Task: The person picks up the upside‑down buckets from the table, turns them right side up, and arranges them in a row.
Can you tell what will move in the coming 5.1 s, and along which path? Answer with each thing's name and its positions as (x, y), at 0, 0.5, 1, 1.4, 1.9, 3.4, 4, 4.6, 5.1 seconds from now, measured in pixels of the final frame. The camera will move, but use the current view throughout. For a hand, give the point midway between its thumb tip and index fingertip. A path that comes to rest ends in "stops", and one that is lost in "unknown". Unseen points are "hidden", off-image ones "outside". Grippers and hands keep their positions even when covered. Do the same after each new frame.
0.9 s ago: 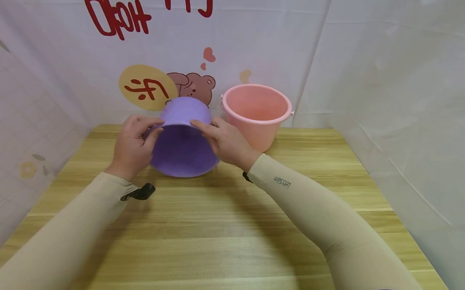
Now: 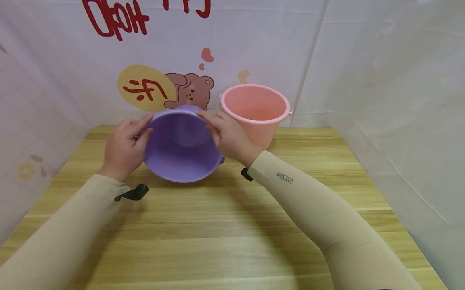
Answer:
purple plastic bucket: (183, 143) (179, 142) (179, 137) (179, 136) (180, 136) (179, 129) stops
left hand: (151, 122) (145, 115) (144, 114) (142, 117) (142, 116) (141, 118) (139, 115) (144, 113) (145, 116)
right hand: (200, 119) (203, 120) (205, 116) (207, 115) (207, 115) (212, 115) (206, 124) stops

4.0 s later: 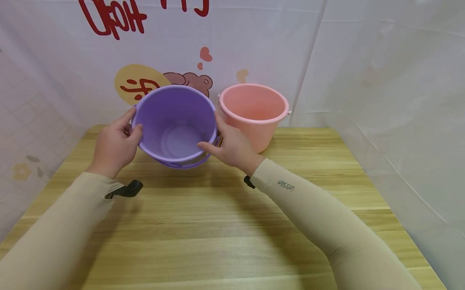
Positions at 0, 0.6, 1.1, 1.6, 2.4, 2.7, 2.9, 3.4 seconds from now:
left hand: (137, 115) (142, 113) (143, 116) (146, 119) (156, 121) (157, 119) (157, 117) (157, 111)
right hand: (205, 124) (204, 128) (205, 125) (205, 124) (202, 125) (203, 122) (203, 119) (203, 114)

